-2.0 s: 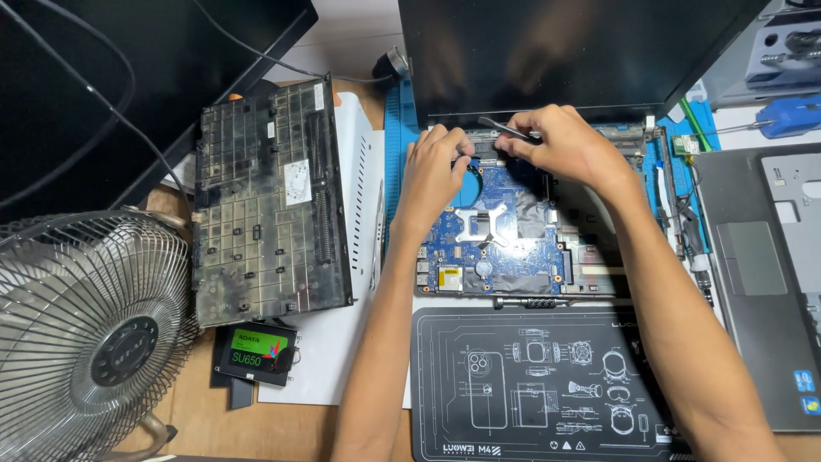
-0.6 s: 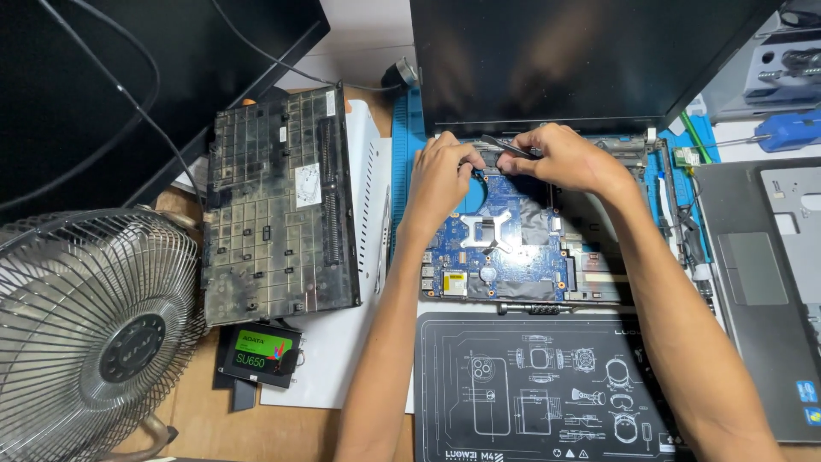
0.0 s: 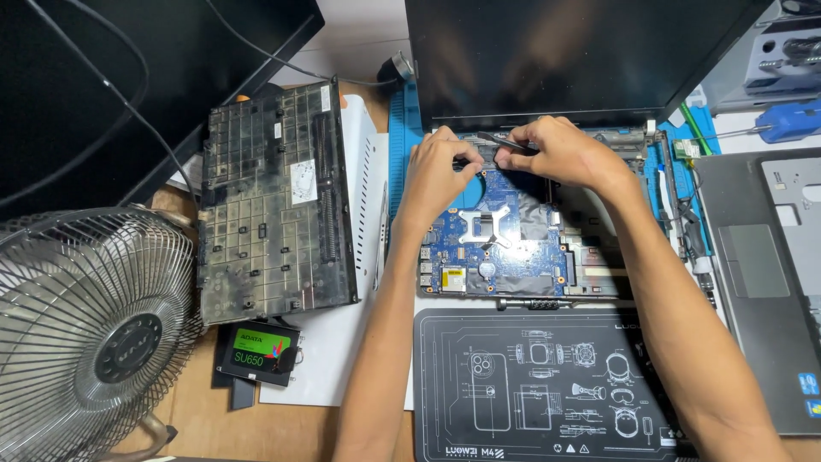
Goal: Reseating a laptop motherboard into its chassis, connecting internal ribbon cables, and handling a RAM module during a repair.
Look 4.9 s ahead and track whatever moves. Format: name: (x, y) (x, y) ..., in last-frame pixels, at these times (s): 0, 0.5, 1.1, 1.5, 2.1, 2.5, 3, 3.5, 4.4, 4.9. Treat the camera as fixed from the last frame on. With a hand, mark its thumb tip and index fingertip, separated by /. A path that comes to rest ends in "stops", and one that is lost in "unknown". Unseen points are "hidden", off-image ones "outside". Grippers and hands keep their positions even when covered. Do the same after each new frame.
left hand: (476, 166)/(481, 165) (475, 165)/(481, 163) (475, 165)/(480, 163) (478, 168)/(481, 165) (481, 168)/(480, 166) (481, 168)/(480, 167) (481, 167)/(479, 169) (482, 167)/(479, 169) (481, 167)/(480, 168) (461, 157)/(478, 164)

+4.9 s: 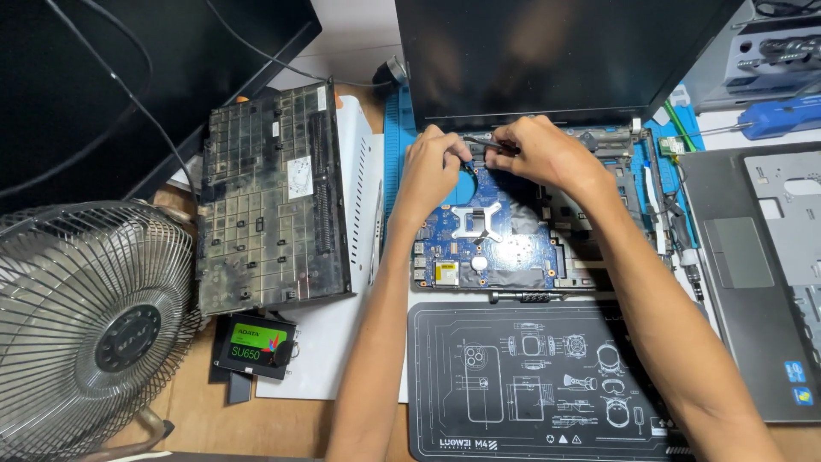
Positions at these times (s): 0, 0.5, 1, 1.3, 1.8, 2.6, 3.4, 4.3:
black flat pry tool: (488, 142) (478, 116) (490, 107) (484, 106) (469, 156) (461, 118) (468, 123) (464, 124)
black display cable: (459, 160) (444, 152) (449, 158) (445, 157) stops
left hand: (452, 155)/(469, 161) (438, 147)/(447, 139) (455, 164)/(459, 158) (451, 157)/(453, 151) (444, 154)/(437, 149) (444, 155)/(438, 148) (445, 156)/(438, 150) (423, 157)/(438, 147)
right hand: (494, 168)/(500, 161) (487, 126)/(480, 129) (472, 120)/(482, 111) (479, 118)/(485, 128) (477, 164)/(471, 161) (463, 127)/(451, 121) (464, 126)/(463, 124) (460, 128)/(459, 124)

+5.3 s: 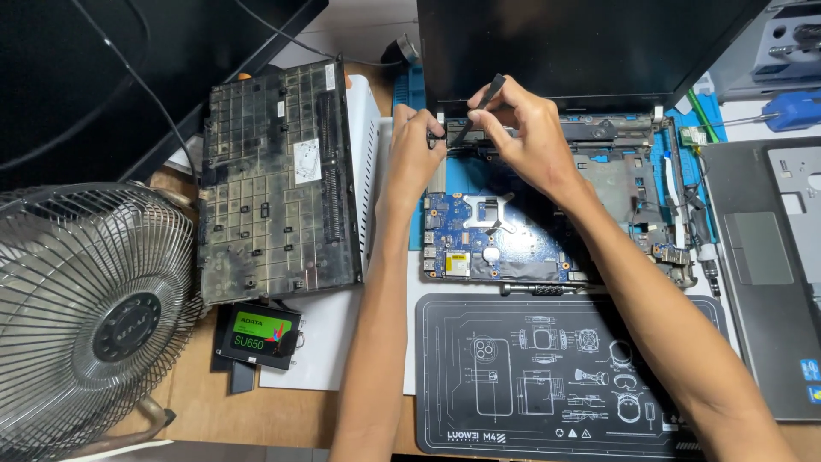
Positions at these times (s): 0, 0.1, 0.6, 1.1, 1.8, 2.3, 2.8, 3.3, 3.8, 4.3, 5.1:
black flat pry tool: (478, 109) (480, 108) (486, 106) (500, 98) (511, 97) (501, 104) (501, 104) (500, 105) (524, 76) (536, 212) (473, 319)
left hand: (440, 143)/(440, 135) (441, 141)/(440, 137) (443, 141)/(443, 141) (434, 138)/(435, 130) (471, 139)/(441, 138) (474, 144)/(442, 136) (472, 143)/(440, 130) (469, 119)/(441, 139) (451, 113)/(440, 152) (441, 114)/(439, 153) (435, 113)/(442, 135)
right hand: (472, 111)/(474, 107) (473, 111)/(476, 108) (480, 110)/(480, 107) (493, 100)/(494, 96) (503, 98)/(509, 97) (495, 108)/(499, 111) (494, 108)/(496, 112) (493, 113)/(493, 112) (515, 83)/(509, 82) (518, 255)/(494, 242) (487, 329)/(483, 322)

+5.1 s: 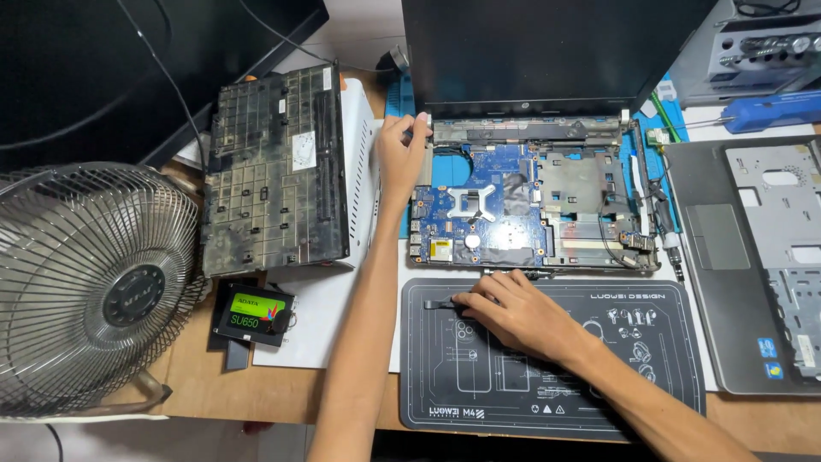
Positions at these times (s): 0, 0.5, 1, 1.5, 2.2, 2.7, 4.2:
thin black wire with connector: (603, 231) (603, 231) (609, 224) (614, 217) (588, 230) (587, 233) (537, 218)
left hand: (423, 115)/(430, 137) (442, 150)/(435, 141) (447, 196)/(440, 176) (452, 199)/(445, 186) (453, 199)/(446, 187) (454, 201)/(448, 187) (472, 219)/(477, 196)
right hand: (468, 312)/(464, 306) (471, 311)/(469, 301) (597, 208)/(628, 192) (594, 201)/(609, 204) (663, 190)/(655, 186) (608, 196)/(609, 201) (543, 237)/(526, 231)

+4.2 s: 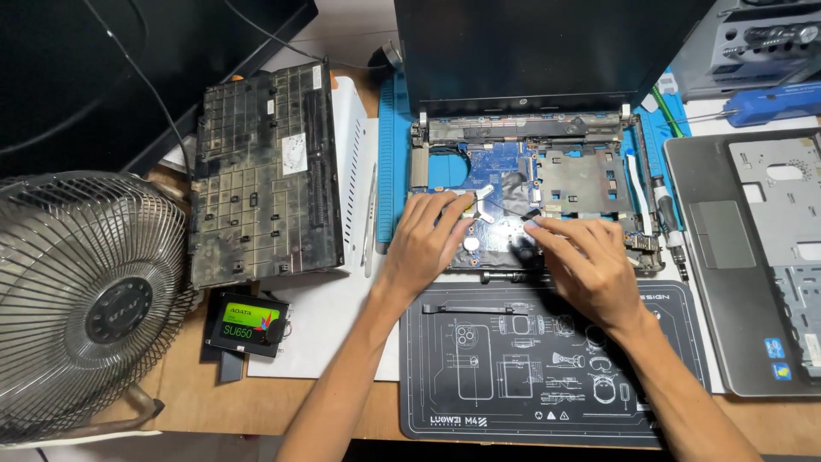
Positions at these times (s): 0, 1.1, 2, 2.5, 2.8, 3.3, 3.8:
small silver circuit card: (476, 203) (451, 222) (453, 205) (436, 228) stops
left hand: (471, 221)/(476, 197) (422, 239)/(456, 213) (407, 235)/(433, 206) (392, 235)/(426, 227) (393, 237)/(429, 235) (396, 237)/(431, 235) (397, 243)/(427, 231)
right hand: (545, 239)/(528, 233) (454, 237)/(447, 231) (468, 217)/(463, 214) (453, 232)/(446, 230) (454, 235)/(444, 232) (459, 238)/(444, 234) (446, 250)/(437, 228)

